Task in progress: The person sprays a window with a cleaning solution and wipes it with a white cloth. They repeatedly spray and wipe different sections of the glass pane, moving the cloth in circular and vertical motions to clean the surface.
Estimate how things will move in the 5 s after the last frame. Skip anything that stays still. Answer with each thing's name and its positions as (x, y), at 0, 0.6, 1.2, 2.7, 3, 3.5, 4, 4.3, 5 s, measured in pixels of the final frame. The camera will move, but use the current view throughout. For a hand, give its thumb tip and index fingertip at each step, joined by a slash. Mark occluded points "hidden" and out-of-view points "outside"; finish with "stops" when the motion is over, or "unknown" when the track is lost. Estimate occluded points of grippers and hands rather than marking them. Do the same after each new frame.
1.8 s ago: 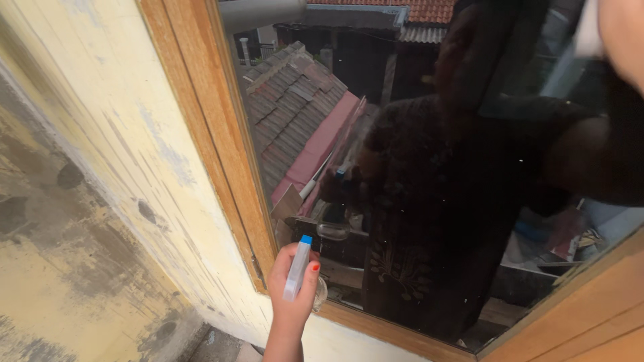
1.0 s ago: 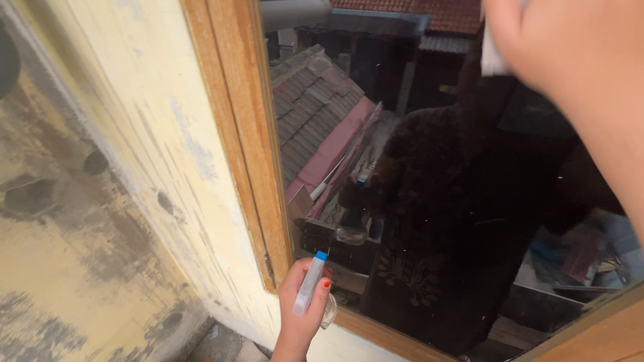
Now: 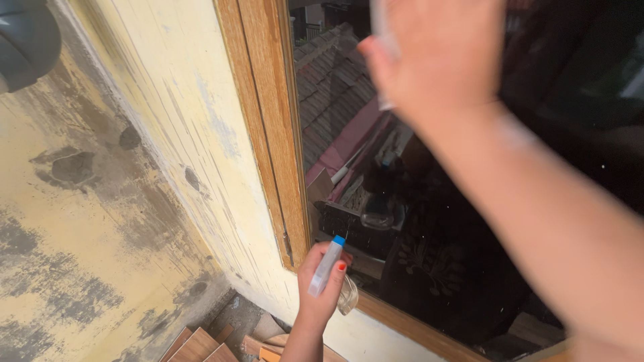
clear spray bottle with blue nozzle: (333, 276) (324, 276) (333, 266) (336, 276) (352, 283) (393, 287) (401, 290) (408, 296) (402, 315)
white cloth: (386, 177) (420, 217) (356, 221) (515, 235) (414, 276) (623, 287) (484, 350) (566, 303) (491, 341)
left hand: (345, 262)/(342, 254) (335, 261)/(333, 251) (341, 252)/(340, 246) (345, 262)/(344, 256) (365, 271)/(363, 264) (405, 277)/(403, 268) (419, 284)/(409, 270) (426, 297)/(415, 274) (422, 313)/(418, 295)

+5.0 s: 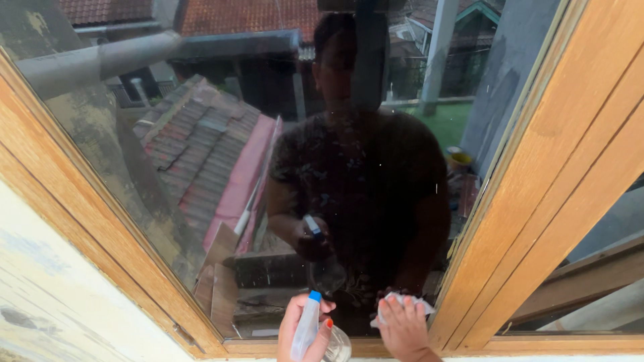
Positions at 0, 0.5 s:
clear spray bottle with blue nozzle: (314, 332) (302, 338)
white cloth: (402, 307) (402, 26)
left hand: (330, 319)/(321, 304) (320, 328)/(308, 313)
right hand: (376, 309)/(382, 287) (346, 58)/outside

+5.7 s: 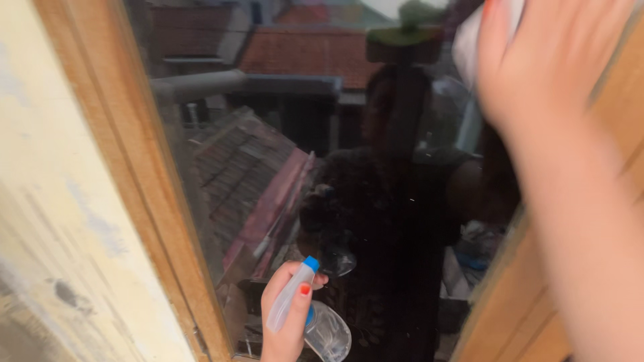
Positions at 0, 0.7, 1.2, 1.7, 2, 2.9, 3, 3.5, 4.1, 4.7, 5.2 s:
clear spray bottle with blue nozzle: (308, 310) (361, 305) (355, 305) (352, 302) (352, 304) (361, 300) (365, 303) (367, 305) (354, 308) (339, 311) (335, 315)
white cloth: (485, 35) (516, 163) (433, 295) (499, 167) (416, 281) (435, 288) (445, 329) (492, 154) (442, 303) (411, 323) (476, 110)
left hand: (306, 287)/(315, 276) (377, 278)/(370, 275) (368, 277)/(366, 276) (362, 277)/(359, 278) (360, 280)/(358, 279) (376, 279)/(368, 273) (382, 282)/(374, 277) (384, 283)/(376, 273) (372, 296)/(367, 286) (344, 291)/(346, 287) (340, 295)/(345, 291)
right hand: (500, 20)/outside (464, 182)/(507, 128) (395, 305)/(404, 279) (446, 181)/(489, 141) (382, 288)/(385, 258) (403, 303)/(407, 276) (415, 333)/(426, 309) (427, 174)/(476, 126) (413, 308)/(432, 282) (384, 330)/(379, 309) (419, 115)/(461, 58)

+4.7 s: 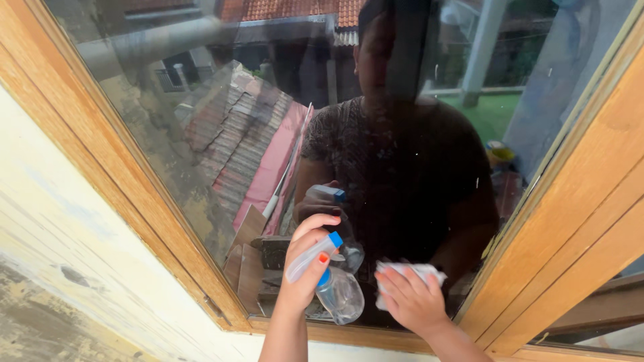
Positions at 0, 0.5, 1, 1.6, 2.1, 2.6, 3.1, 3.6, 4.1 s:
clear spray bottle with blue nozzle: (325, 279) (322, 283) (317, 299) (322, 312) (316, 316) (305, 316) (322, 321) (322, 312) (297, 319)
white cloth: (409, 280) (469, 34) (418, 280) (450, 241) (344, 237) (458, 171) (399, 300) (397, 31) (336, 217)
left hand: (327, 260)/(334, 252) (324, 264)/(334, 256) (319, 295)/(327, 278) (340, 302)/(331, 287) (328, 305)/(325, 288) (312, 302)/(313, 288) (337, 311)/(336, 294) (336, 303)/(335, 286) (310, 310)/(309, 292)
right hand: (382, 288)/(375, 269) (397, 49)/outside (388, 289)/(390, 269) (416, 247)/(437, 214) (328, 254)/(317, 235) (412, 186)/(452, 141) (369, 307)/(372, 286) (329, 42)/outside (324, 250)/(300, 219)

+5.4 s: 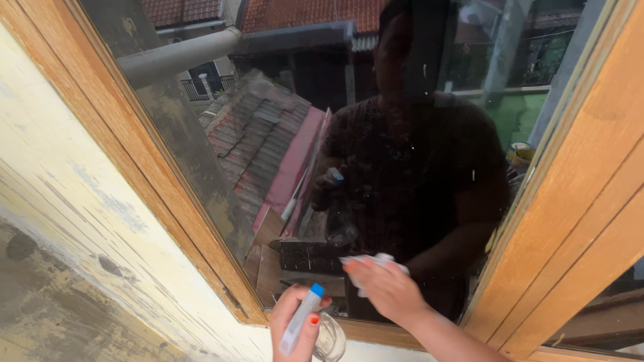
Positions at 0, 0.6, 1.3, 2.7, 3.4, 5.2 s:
clear spray bottle with blue nozzle: (311, 325) (403, 319) (527, 333) (611, 330) outside (605, 211)
white cloth: (374, 269) (479, 361) outside outside outside hidden
left hand: (316, 315)/(319, 300) (418, 308)/(411, 295) (559, 334)/(530, 308) outside/(615, 300) outside (629, 184)/(594, 160)
right hand: (370, 280)/(353, 260) (492, 318)/(459, 326) outside outside outside outside

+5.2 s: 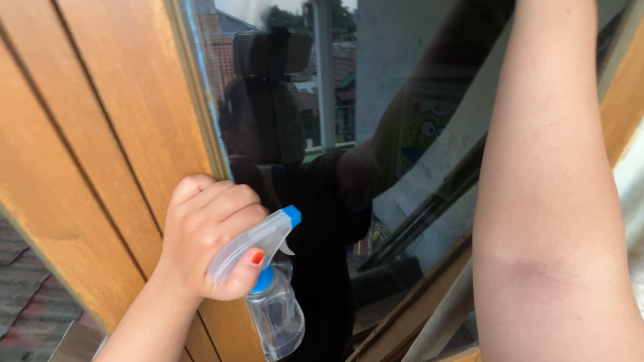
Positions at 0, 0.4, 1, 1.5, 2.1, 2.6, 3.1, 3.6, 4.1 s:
clear spray bottle with blue nozzle: (264, 282) (259, 268) (263, 266) (258, 276) (249, 278) (248, 295) (273, 336) (269, 343) (260, 349)
white cloth: hidden hidden (445, 277) (502, 159) (435, 295) (484, 242) (377, 295) (328, 299) (314, 282)
left hand: (268, 252)/(259, 226) (263, 241)/(260, 215) (266, 238)/(262, 211) (256, 251)/(255, 217) (245, 266)/(252, 210) (241, 273)/(240, 234) (265, 321)/(273, 290) (264, 334)/(269, 305) (251, 345)/(264, 309)

